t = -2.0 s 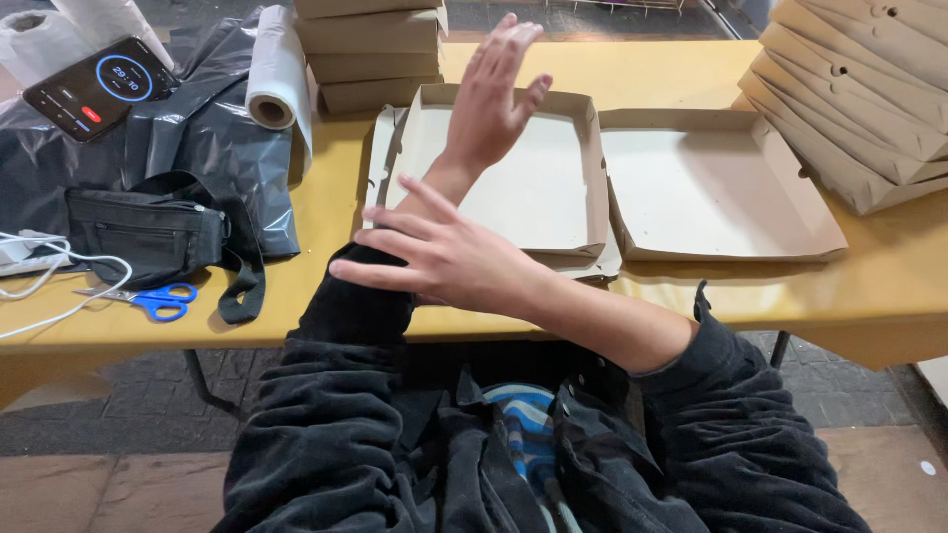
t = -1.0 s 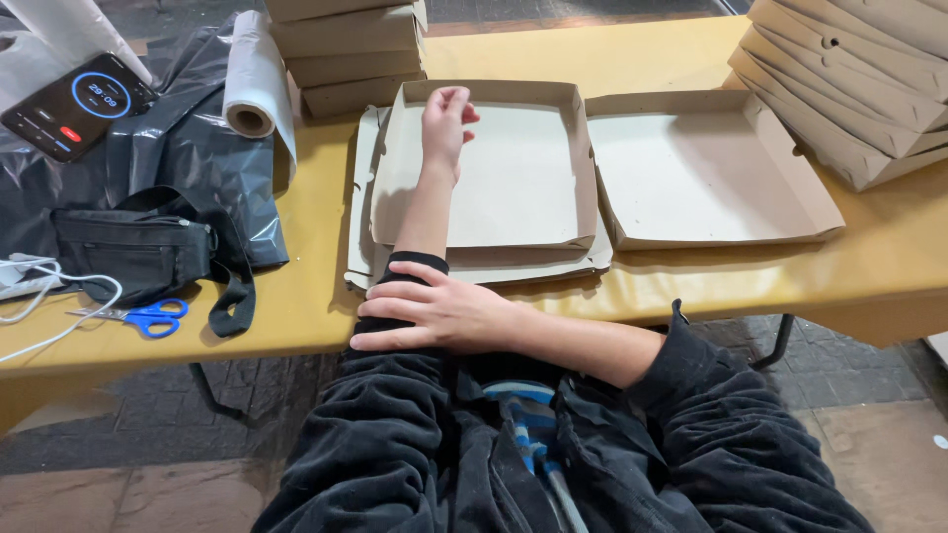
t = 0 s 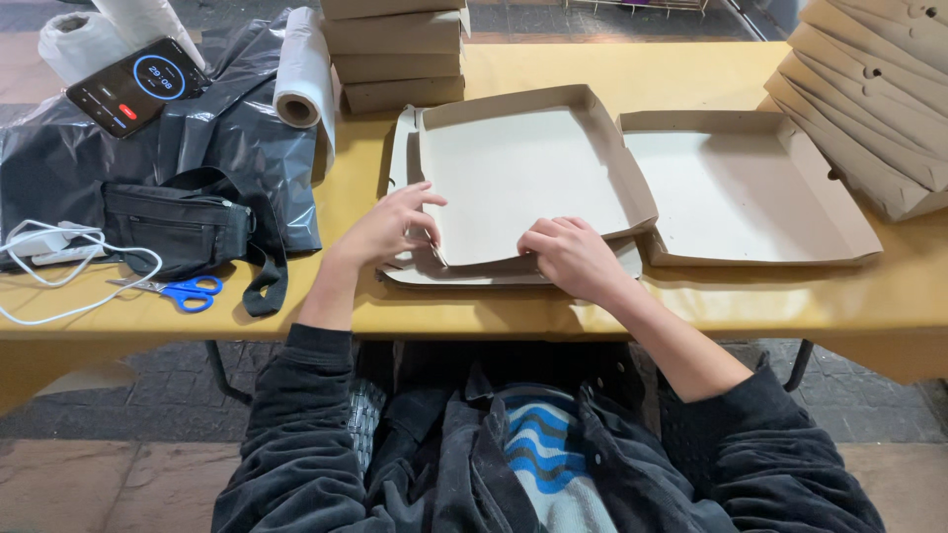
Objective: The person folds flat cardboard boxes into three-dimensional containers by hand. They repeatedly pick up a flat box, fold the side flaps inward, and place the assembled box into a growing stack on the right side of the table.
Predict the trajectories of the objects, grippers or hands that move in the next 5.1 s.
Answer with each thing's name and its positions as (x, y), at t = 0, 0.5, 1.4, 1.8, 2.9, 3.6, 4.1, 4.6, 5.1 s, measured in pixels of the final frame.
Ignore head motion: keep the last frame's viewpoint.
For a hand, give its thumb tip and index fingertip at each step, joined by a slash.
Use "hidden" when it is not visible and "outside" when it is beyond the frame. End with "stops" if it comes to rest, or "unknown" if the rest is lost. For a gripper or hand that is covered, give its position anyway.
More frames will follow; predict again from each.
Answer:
shallow cardboard box tray: (526, 176) (511, 186) (510, 182) (510, 181) (508, 177) (500, 176) (556, 151) (727, 130) (742, 167)
left hand: (428, 251)/(436, 247) (485, 284)/(486, 277) (479, 274)/(476, 272) (477, 272)/(475, 269) (469, 283)/(475, 261) (474, 275)/(466, 261) (541, 264)/(531, 253) (669, 247)/(671, 228) (689, 258)/(697, 234)
right hand: (540, 253)/(527, 250) (504, 302)/(489, 276) (491, 310)/(489, 308) (493, 310)/(490, 307) (480, 291)/(475, 271) (596, 234)/(593, 218) (669, 199)/(670, 197) (839, 202)/(833, 200) (856, 242)/(844, 231)

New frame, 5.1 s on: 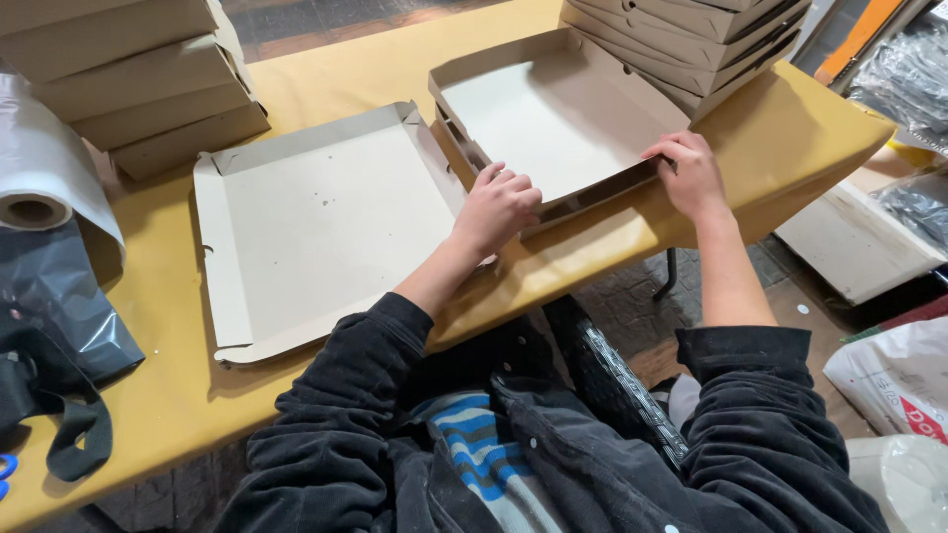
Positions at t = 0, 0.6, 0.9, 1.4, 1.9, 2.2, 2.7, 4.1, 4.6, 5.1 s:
left hand: (536, 223)/(533, 199) (533, 238)/(526, 224) (532, 241)/(524, 226) (534, 215)/(522, 213) (530, 203)/(517, 205) (534, 210)/(525, 210) (542, 225)/(530, 219) (538, 227)/(525, 227) (540, 229)/(525, 233) (539, 226)/(528, 226)
right hand: (661, 163)/(648, 157) (676, 168)/(682, 127) (684, 165)/(685, 121) (689, 164)/(685, 144) (689, 163)/(689, 152) (688, 163)/(687, 151) (698, 156)/(685, 155) (700, 148)/(705, 142) (704, 138)/(710, 135) (710, 146)/(714, 141)

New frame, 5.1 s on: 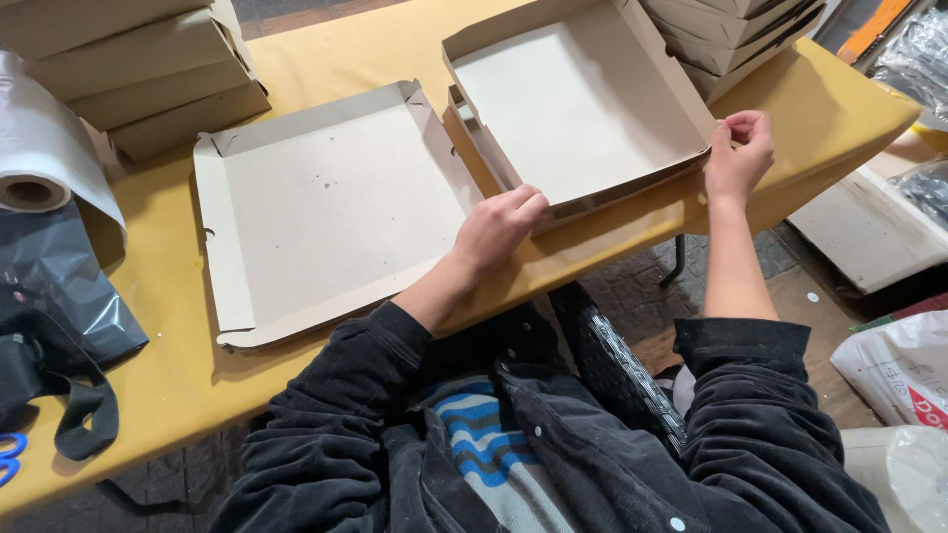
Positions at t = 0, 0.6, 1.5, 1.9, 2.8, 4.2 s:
shallow cardboard box tray: (575, 101) (590, 91) (573, 110) (574, 111) (570, 115) (548, 126)
left hand: (546, 212)/(535, 212) (552, 209)/(539, 214) (546, 225)/(532, 217) (542, 226)/(531, 216) (539, 221)/(530, 213) (523, 224)/(509, 213)
right hand: (727, 129)/(732, 124) (752, 120)/(753, 120) (729, 124)/(730, 124) (727, 127)/(730, 124) (709, 150)/(703, 128) (644, 125)/(647, 111)

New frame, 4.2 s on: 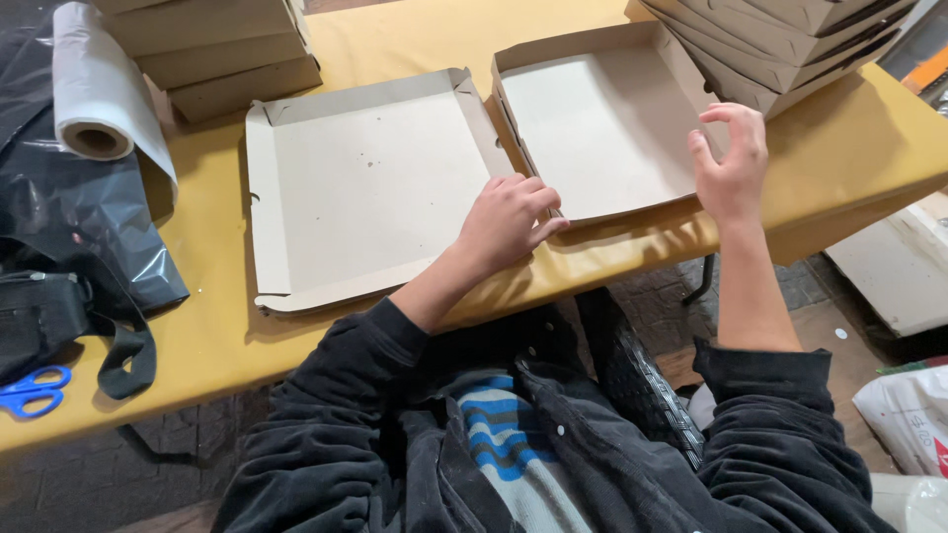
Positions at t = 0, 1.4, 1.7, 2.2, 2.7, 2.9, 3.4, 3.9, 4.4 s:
left hand: (565, 221)/(552, 208) (430, 247)/(438, 240) (419, 236)/(436, 223) (419, 236)/(439, 221) (426, 241)/(446, 227) (427, 242)/(448, 226) (427, 245)/(450, 227) (313, 292)/(323, 275) (314, 292)/(319, 288)
right hand: (699, 134)/(705, 120) (531, 228)/(521, 216) (535, 224)/(523, 215) (519, 201)/(521, 197) (504, 212)/(507, 201) (498, 217)/(498, 208) (506, 216)/(499, 209) (504, 218)/(506, 217) (518, 200)/(516, 195)

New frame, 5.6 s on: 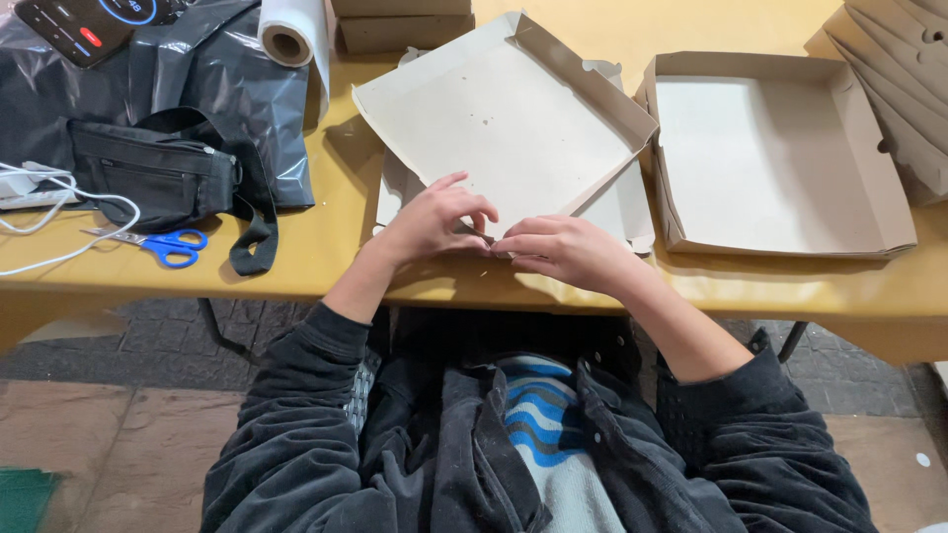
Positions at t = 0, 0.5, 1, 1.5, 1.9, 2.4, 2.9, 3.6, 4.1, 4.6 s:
speckled cardboard box tray: (504, 127) (502, 132) (506, 142) (527, 143) (518, 152) (497, 145) (497, 138) (500, 137) stops
left hand: (490, 250)/(493, 222) (474, 224)/(477, 215) (463, 223)/(459, 208) (426, 220)/(421, 215) (454, 260)/(451, 252) (495, 275)/(508, 265) (501, 259)/(512, 239) (472, 213)/(475, 209) (480, 214)/(482, 210) (474, 221)/(472, 204)
right hand: (509, 262)/(499, 250) (512, 255)/(500, 245) (520, 266)/(503, 234) (618, 247)/(607, 237) (646, 219)/(641, 213) (610, 202)/(610, 180) (518, 271)/(510, 259) (534, 265)/(521, 256) (514, 265)/(504, 232) (543, 255)/(540, 240)

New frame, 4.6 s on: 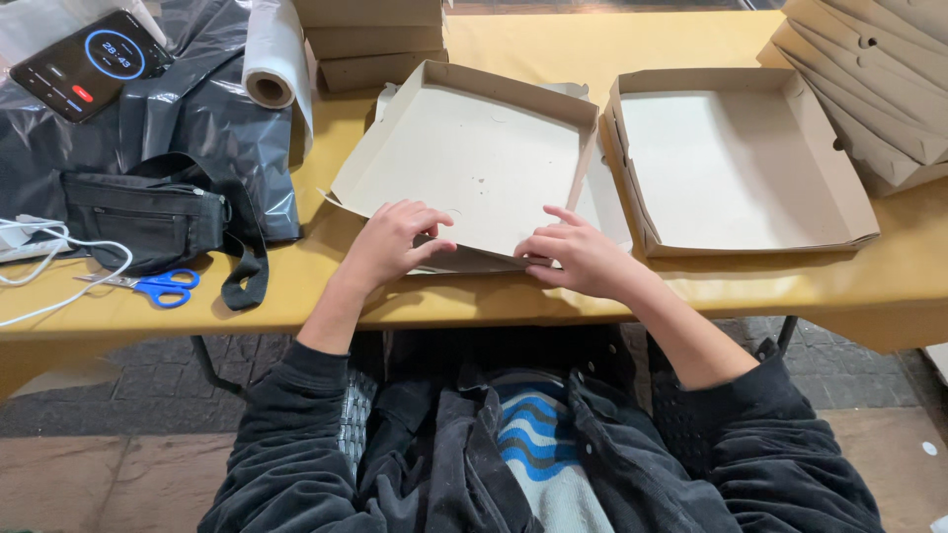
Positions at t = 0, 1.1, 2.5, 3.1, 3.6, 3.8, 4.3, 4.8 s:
speckled cardboard box tray: (477, 163) (491, 165) (489, 159) (484, 157) (474, 162) (473, 157) (532, 124) (720, 117)
left hand: (454, 243)/(452, 227) (461, 292)/(475, 284) (491, 297)/(519, 227) (475, 266)/(485, 246) (450, 276)/(444, 260) (438, 260)/(431, 250) (494, 238)/(486, 249) (649, 218)/(644, 235)
right hand: (523, 270)/(519, 256) (590, 214)/(578, 180) (483, 280)/(477, 266) (529, 243)/(530, 221) (575, 216)/(576, 209) (570, 212)/(574, 207) (651, 179)/(651, 172) (846, 199)/(844, 188)

